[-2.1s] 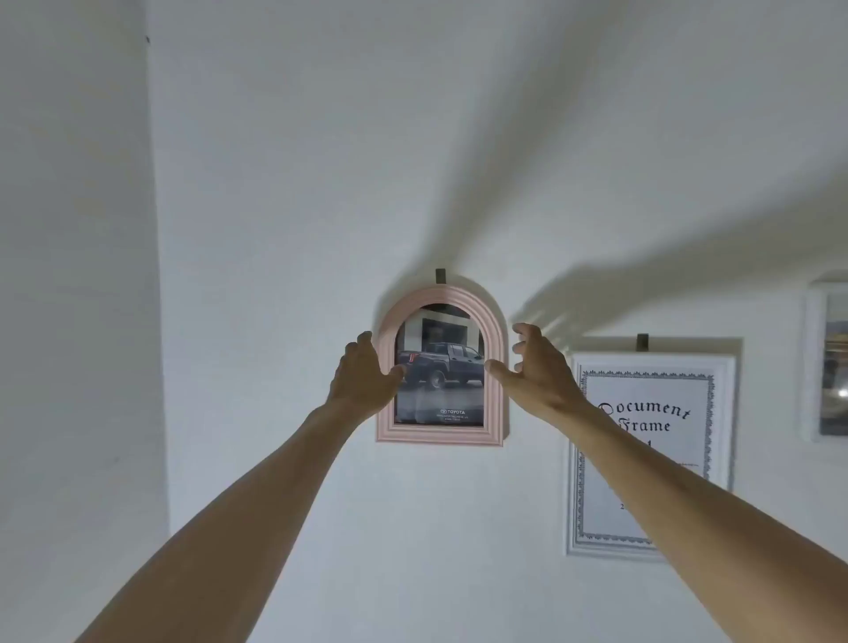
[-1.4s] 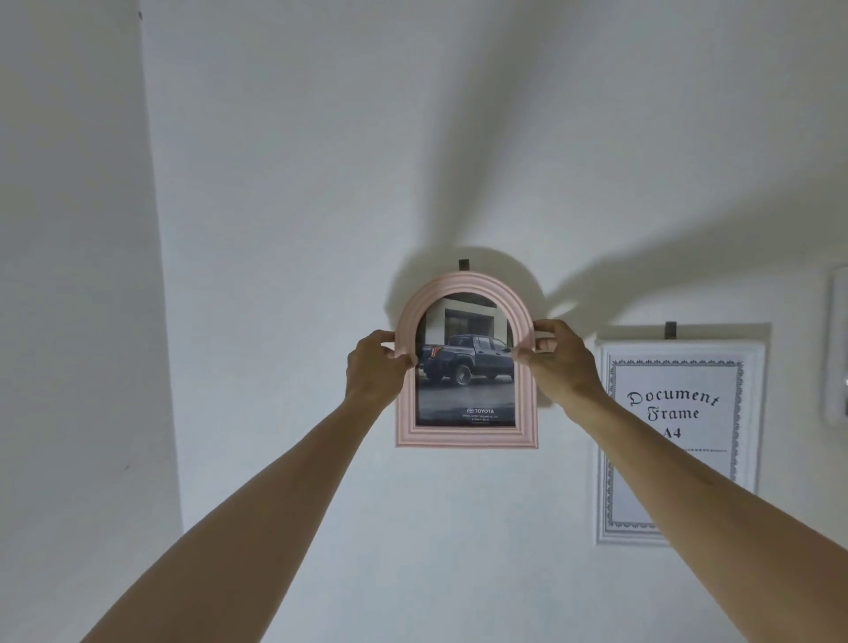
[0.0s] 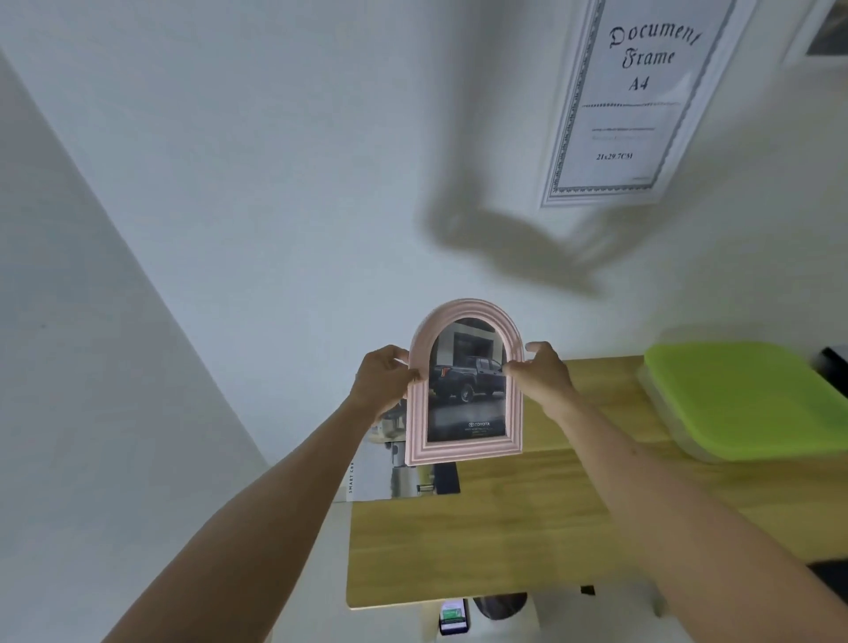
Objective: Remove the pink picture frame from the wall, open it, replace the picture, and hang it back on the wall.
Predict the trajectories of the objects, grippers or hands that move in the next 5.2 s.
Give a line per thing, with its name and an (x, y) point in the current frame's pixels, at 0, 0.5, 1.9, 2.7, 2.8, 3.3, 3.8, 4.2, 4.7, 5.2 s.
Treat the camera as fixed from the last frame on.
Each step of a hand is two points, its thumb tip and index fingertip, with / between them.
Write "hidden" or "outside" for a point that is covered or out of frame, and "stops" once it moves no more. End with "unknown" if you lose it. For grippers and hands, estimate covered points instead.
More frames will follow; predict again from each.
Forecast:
pink arched picture frame: (465, 382) (490, 370) (556, 410) (538, 410) (534, 403) (537, 400) (541, 413) (546, 416) (510, 423) (522, 433)
brown arched backing board: hidden hidden (554, 411) (541, 411) (537, 402) (540, 398) (549, 406) (555, 409) (610, 398) (602, 415)
dark pickup truck picture with stained white back: (466, 381) hidden hidden hidden hidden hidden (494, 430) (501, 432) (500, 427) (509, 437)
left hand: (428, 375)/(415, 363) (504, 381)/(493, 374) (513, 392)/(503, 362) (488, 400)/(478, 377) (486, 396)/(474, 376) (490, 393)/(472, 383) (498, 425)/(477, 396) (503, 425)/(480, 395) (470, 429)/(449, 397) (480, 441)/(458, 406)
right hand: (511, 366)/(528, 346) (506, 334)/(505, 333) (567, 355)/(549, 340) (563, 357)/(553, 350) (565, 366)/(557, 358) (571, 385)/(569, 377) (585, 387)/(582, 387) (599, 410)/(589, 391) (655, 407)/(643, 388) (622, 429)/(628, 404)

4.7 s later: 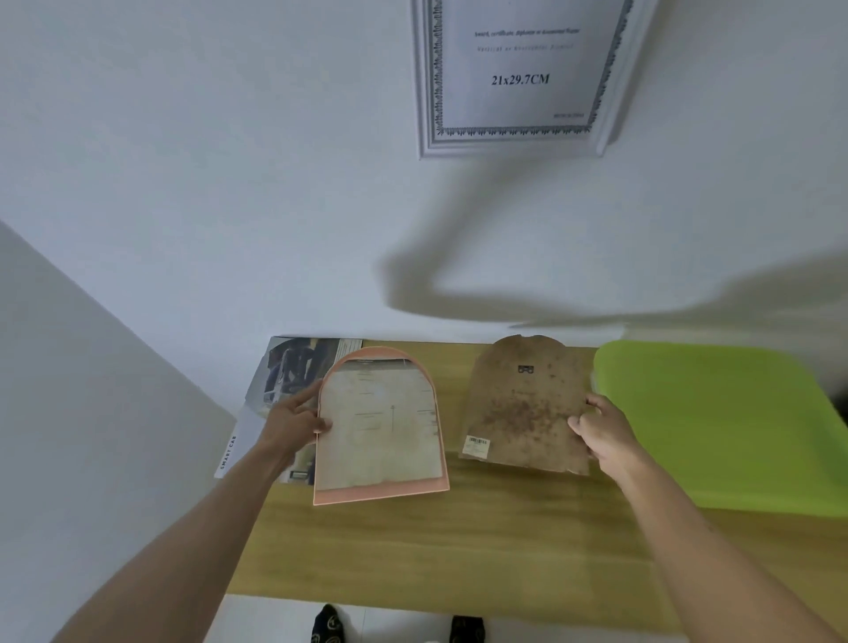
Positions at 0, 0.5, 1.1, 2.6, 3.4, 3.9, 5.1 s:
pink arched picture frame: (380, 427) (393, 440) (411, 444) stops
brown arched backing board: (529, 406) (520, 422) (543, 423) stops
dark pickup truck picture with stained white back: (380, 426) (389, 438) (408, 443) (422, 441) (421, 438) (498, 499) (647, 572)
left hand: (331, 429)/(325, 386) (342, 443)/(336, 397) (364, 443)/(356, 401) (393, 443)/(372, 414) (382, 443)/(369, 415) (443, 509)/(443, 477) (689, 630)/(662, 555)
right hand: (578, 426)/(572, 399) (538, 443)/(558, 413) (530, 447)/(543, 417) (428, 452)/(455, 426) (465, 443)/(474, 436) (561, 525)/(557, 511) (732, 595)/(716, 551)

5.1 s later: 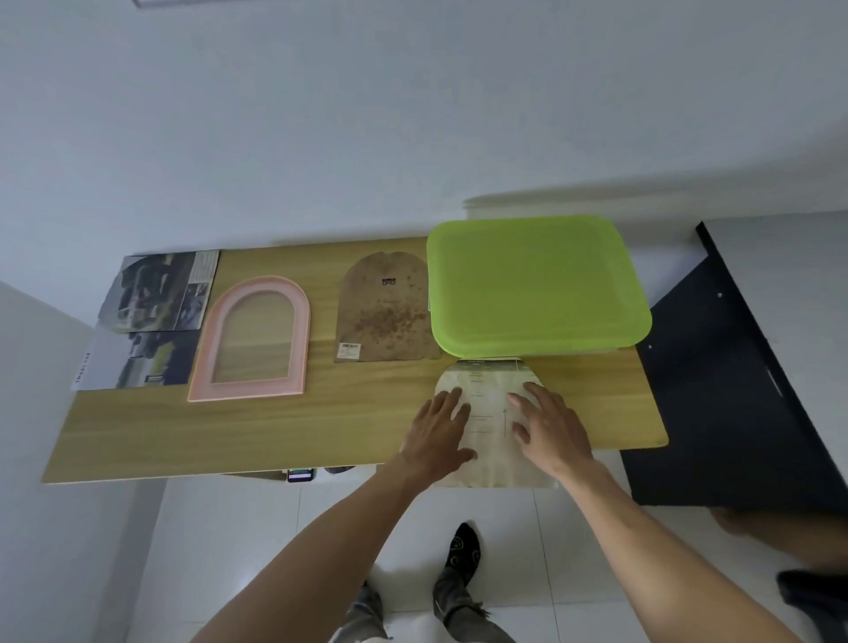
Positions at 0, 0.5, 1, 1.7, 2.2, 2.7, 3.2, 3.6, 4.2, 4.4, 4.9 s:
dark pickup truck picture with stained white back: (489, 424) (493, 424) (515, 417) stops
arched silver SUV brochure picture: (158, 292) (158, 292) (158, 292) (158, 292) (147, 285) (96, 267) (136, 245) (207, 312) (204, 326) (200, 325) (182, 320)
left hand: (474, 450)/(465, 399) (464, 430)/(447, 387) (296, 370)/(280, 344) (135, 324)/(131, 299) (124, 318)/(133, 323) (83, 273)/(71, 250) (115, 260)/(114, 237) (185, 319)/(191, 284) (205, 341)/(208, 326) stops
right hand: (516, 421)/(513, 390) (506, 420)/(507, 397) (330, 356)/(337, 337) (154, 323)/(163, 299) (158, 332)/(162, 319) (141, 282)/(103, 257) (208, 255)/(199, 224) (284, 332)/(288, 308) (279, 350)/(294, 324) (278, 347)/(294, 322) (274, 344)/(293, 318)

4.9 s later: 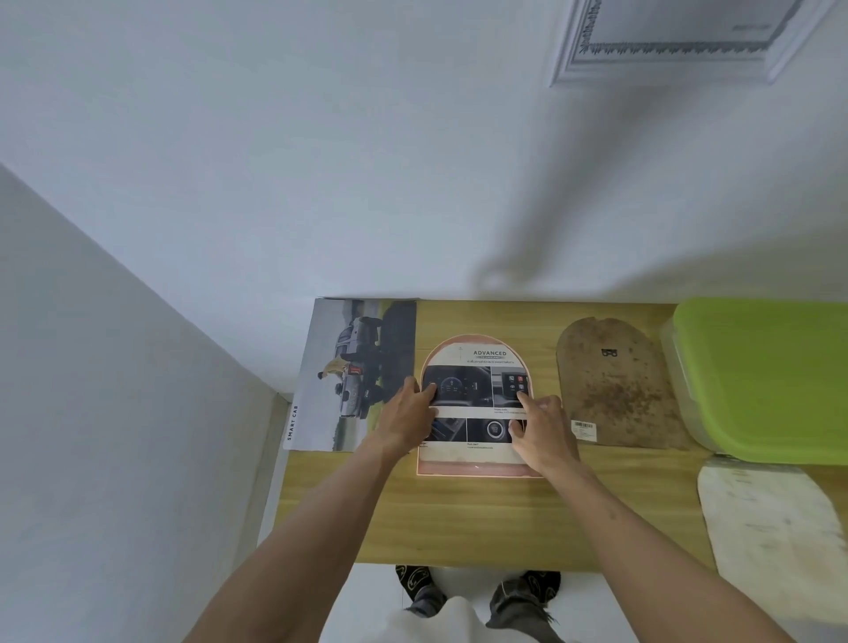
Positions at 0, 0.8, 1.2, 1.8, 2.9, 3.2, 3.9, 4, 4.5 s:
brown arched backing board: (616, 383) (608, 381) (603, 382) (541, 373) (484, 418) stops
arched silver SUV brochure picture: (476, 403) (535, 408) (535, 408) (535, 408) hidden hidden hidden hidden hidden
left hand: (433, 405)/(432, 387) (588, 414)/(570, 396) (580, 399)/(561, 389) (504, 383)/(495, 361) (427, 437)/(422, 422) (433, 416)/(438, 384) (446, 419)/(464, 356) (445, 422)/(466, 355) (462, 435)/(459, 381)
right hand: (513, 419)/(523, 389) (614, 428)/(629, 399) (640, 412)/(656, 388) (580, 394)/(597, 373) (529, 437)/(535, 430) (523, 439)/(537, 383) (521, 439)/(496, 355) (523, 438)/(498, 355) (525, 432)/(514, 378)

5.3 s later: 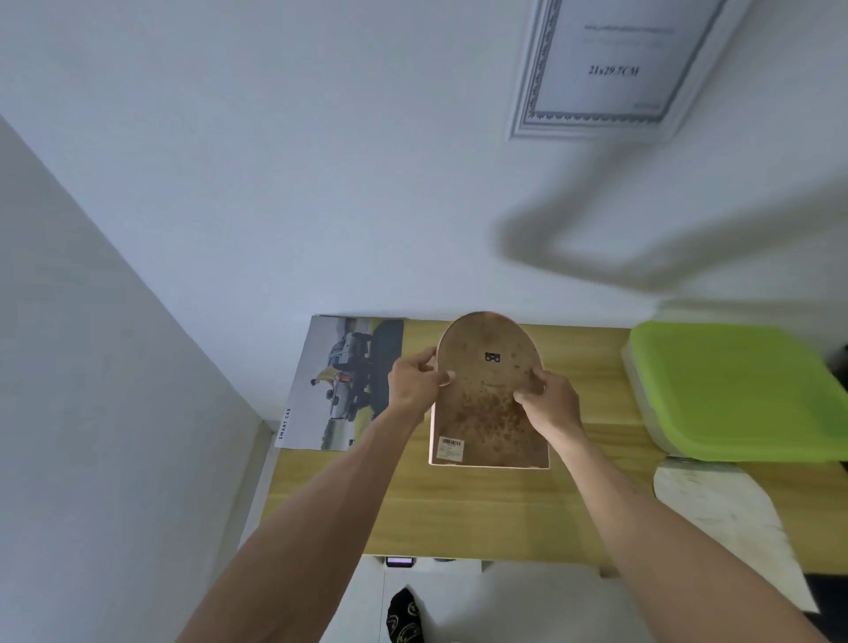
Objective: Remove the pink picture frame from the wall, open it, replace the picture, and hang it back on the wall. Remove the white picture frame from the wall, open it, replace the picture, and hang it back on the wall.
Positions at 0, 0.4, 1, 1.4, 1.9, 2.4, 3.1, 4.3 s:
pink arched picture frame: (489, 392) (513, 345) (506, 274) (439, 70) outside outside stops
brown arched backing board: (489, 392) (521, 351) hidden hidden hidden hidden hidden hidden
arched silver SUV brochure picture: hidden hidden (515, 268) (440, 62) outside outside outside outside
white rectangular document frame: (620, 56) (620, 56) (620, 56) (620, 56) (620, 56) (620, 56) (620, 56) outside
left hand: (451, 373)/(438, 348) (496, 337)/(507, 320) (493, 249)/(471, 200) outside outside outside outside outside
right hand: (520, 394)/(535, 366) (533, 281)/(521, 274) (611, 211)/(593, 181) outside outside outside outside outside

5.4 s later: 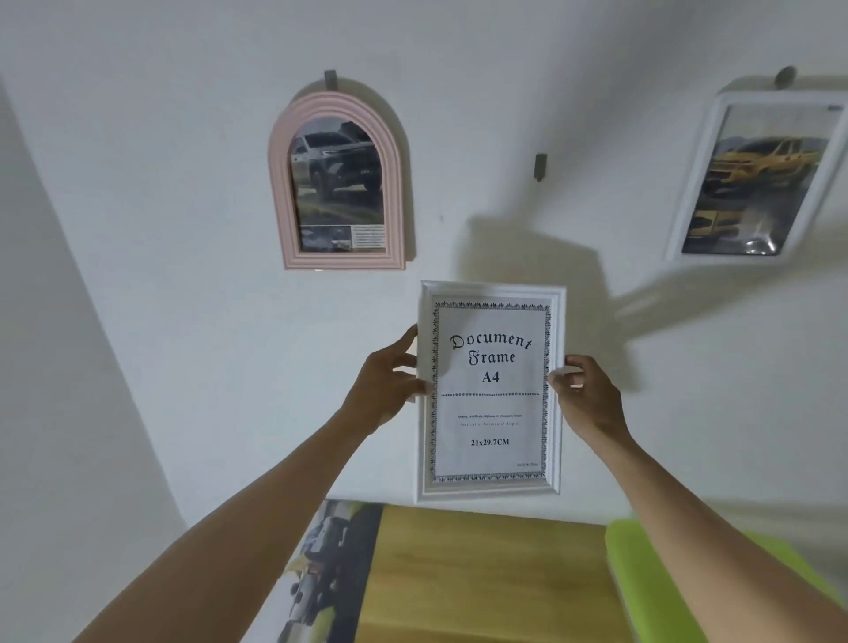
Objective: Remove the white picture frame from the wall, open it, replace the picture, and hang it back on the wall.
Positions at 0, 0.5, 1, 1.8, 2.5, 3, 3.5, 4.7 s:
white rectangular document frame: (490, 390) (418, 547) (419, 558) (421, 617) (412, 629) (415, 626) (411, 633) (411, 620)
brown rectangular backing board: hidden hidden (412, 560) (421, 615) (413, 626) (414, 625) (410, 624) (529, 634)
left hand: (431, 394)/(421, 328) (398, 539)/(398, 507) (432, 555)/(422, 517) (362, 591)/(358, 580) (359, 603)/(362, 601) (367, 629)/(357, 629) outside/(352, 634) (479, 632)/(480, 627)
right hand: (554, 374)/(559, 364) (447, 483)/(457, 470) (450, 478)/(447, 470) (469, 559)/(466, 536) (461, 602)/(460, 592) outside/(468, 636) (459, 641)/(462, 639) outside

